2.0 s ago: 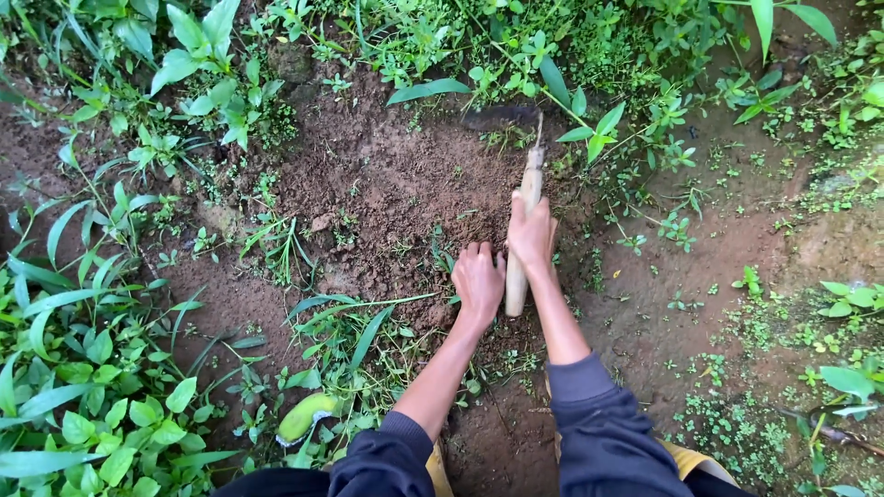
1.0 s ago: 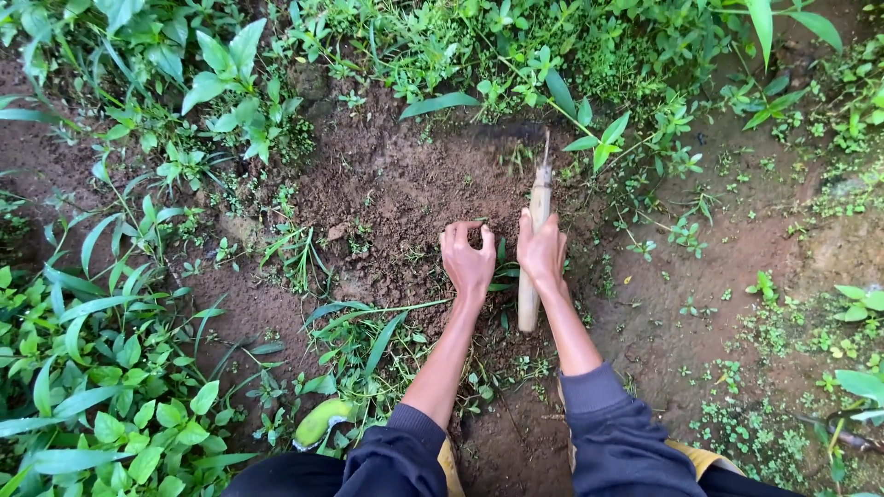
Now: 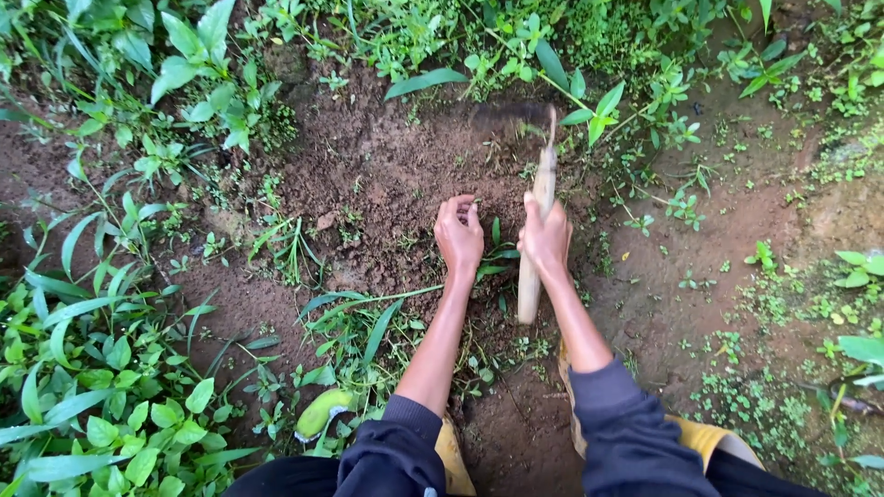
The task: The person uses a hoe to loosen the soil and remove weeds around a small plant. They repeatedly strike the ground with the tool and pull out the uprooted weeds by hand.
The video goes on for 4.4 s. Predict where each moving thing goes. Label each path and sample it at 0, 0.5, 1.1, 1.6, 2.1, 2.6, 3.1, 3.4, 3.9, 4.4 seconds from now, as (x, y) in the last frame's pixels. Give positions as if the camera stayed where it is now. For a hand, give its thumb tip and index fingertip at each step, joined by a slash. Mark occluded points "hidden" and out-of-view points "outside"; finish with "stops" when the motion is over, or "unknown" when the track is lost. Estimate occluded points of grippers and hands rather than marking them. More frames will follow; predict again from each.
small hand hoe with wooden handle: (543, 193) (561, 173) (547, 182) (523, 281) (601, 201) (598, 245) (517, 308) (575, 251) (544, 313) (512, 339)
left hand: (473, 211)/(473, 201) (488, 214)/(488, 210) (508, 232)/(502, 228) (433, 193)/(427, 182) (542, 248)/(549, 225) (553, 245)/(556, 241) (461, 196)/(462, 177) (506, 221)/(507, 201) (502, 217)/(504, 206) (485, 209)/(486, 199)
right hand: (527, 198)/(529, 213) (545, 176)/(549, 191) (537, 179)/(538, 195) (512, 285)/(506, 297) (592, 196)/(586, 214) (591, 243)/(579, 259) (509, 308)/(502, 319) (565, 247)/(558, 263) (537, 311)/(526, 322) (504, 336)/(493, 348)

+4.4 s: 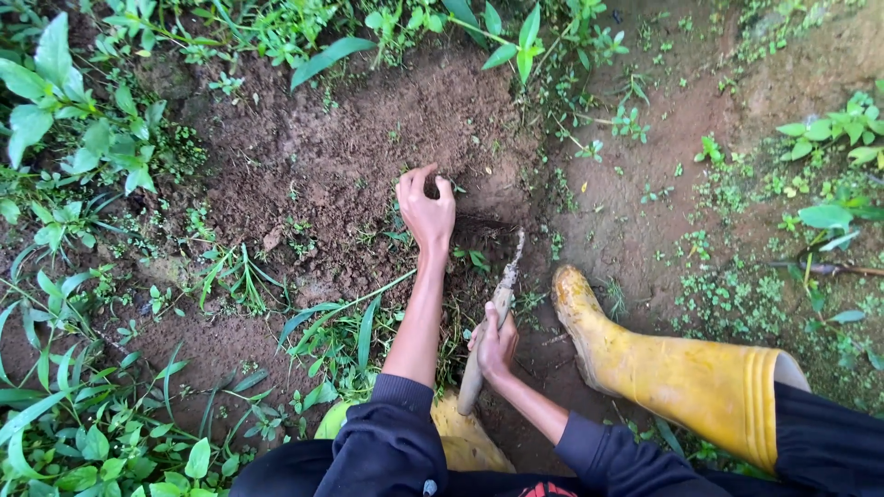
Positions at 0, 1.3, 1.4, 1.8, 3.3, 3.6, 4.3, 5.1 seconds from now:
small hand hoe with wooden handle: (500, 304) (498, 259) (475, 275) (421, 224) (298, 147) (260, 156) (236, 173) (253, 190)
broad-leaved weed plant: (66, 105) (66, 105) (66, 105) (66, 105) (129, 158) (185, 244) (228, 234) (235, 250)
left hand: (438, 182)/(436, 170) (423, 209)/(412, 194) (402, 205)/(394, 190) (328, 202)/(318, 192) (181, 140)/(154, 126) (185, 161)/(190, 169) (220, 169)/(223, 167) (222, 187)/(223, 182)
right hand: (491, 304)/(485, 318) (489, 258)/(485, 268) (469, 274)/(460, 292) (407, 233)/(408, 246) (281, 161)/(300, 171) (245, 172)/(269, 179) (229, 192)/(255, 183) (240, 210)/(273, 189)

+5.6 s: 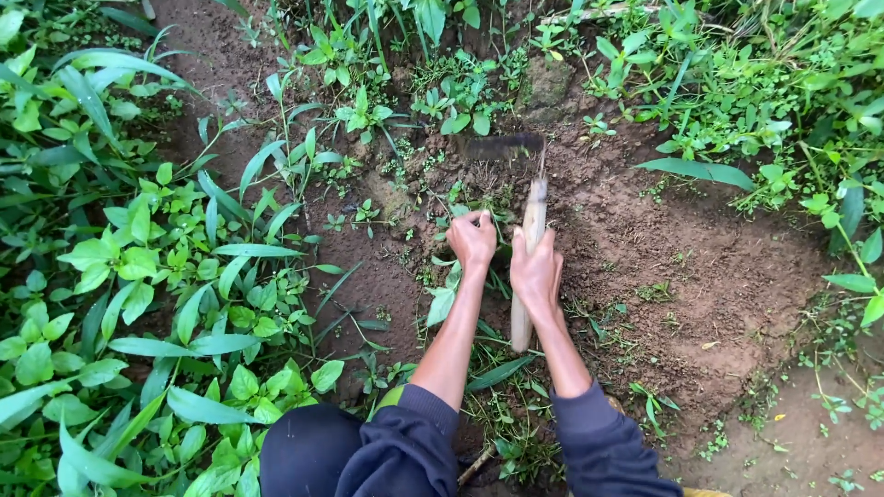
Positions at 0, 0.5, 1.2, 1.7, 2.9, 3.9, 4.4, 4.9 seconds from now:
small hand hoe with wooden handle: (533, 222) (529, 253) (529, 280) (802, 217) (789, 257) (751, 314) (759, 335) (881, 328)
broad-leaved weed plant: (450, 273) (437, 274) (362, 256) (374, 269) stops
weed with a long blue-green blade: (696, 170) (696, 170) (696, 170) (696, 170) (709, 155) (713, 271) (737, 283) (711, 275)
left hand: (486, 215)/(489, 215) (465, 215)/(468, 219) (432, 188)/(426, 190) (653, 232)/(653, 235) (757, 205)/(740, 204) (755, 195)/(734, 194) (762, 225)/(753, 220) (700, 283)/(702, 281)
right hand: (516, 234)/(528, 237) (509, 267)/(529, 267) (508, 301)/(530, 287) (769, 229)/(751, 235) (774, 263)/(781, 269) (738, 313)/(735, 318) (749, 335)/(735, 342) (857, 328)/(834, 331)

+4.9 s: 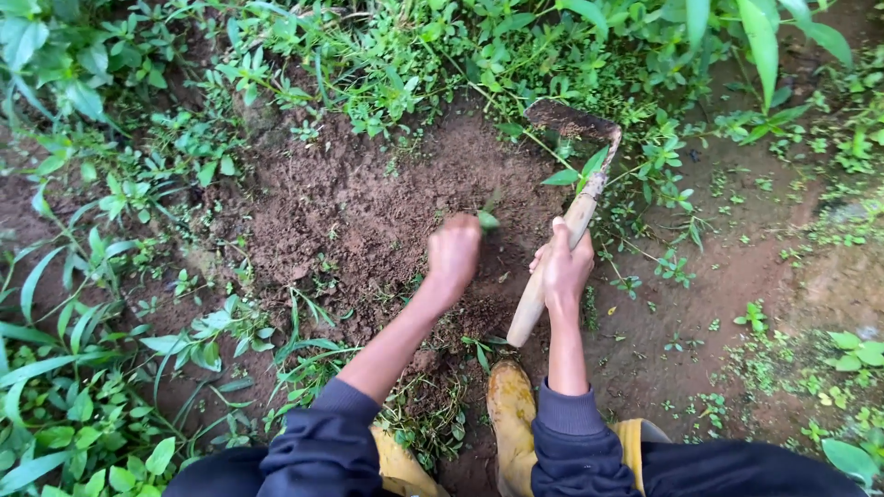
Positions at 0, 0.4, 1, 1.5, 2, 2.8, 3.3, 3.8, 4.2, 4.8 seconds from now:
small hand hoe with wooden handle: (577, 215) (514, 201) (447, 247) (430, 247) (430, 288) (592, 233) (613, 202) (558, 155) (513, 149) (501, 205)
long-stemmed weed with pointed leaves: (558, 157) (558, 157) (558, 157) (558, 157) (558, 157) (558, 157) (540, 168) (476, 195) (415, 218) (383, 223)
left hand: (468, 230)/(472, 228) (389, 276)/(375, 260) (357, 182)/(363, 173) (410, 109)/(417, 96) (408, 118)/(401, 103) (459, 126)/(443, 127) (503, 127)/(501, 117) (457, 126)/(441, 75) (448, 131)/(450, 131) (418, 137)/(429, 138)
right hand: (558, 223)/(555, 232) (498, 205)/(502, 209) (431, 250)/(446, 257) (406, 256)/(426, 258) (415, 294)/(441, 284) (568, 232)/(571, 237) (591, 205)/(591, 206) (538, 161)/(544, 174) (495, 154)/(505, 164) (487, 210)/(494, 220)

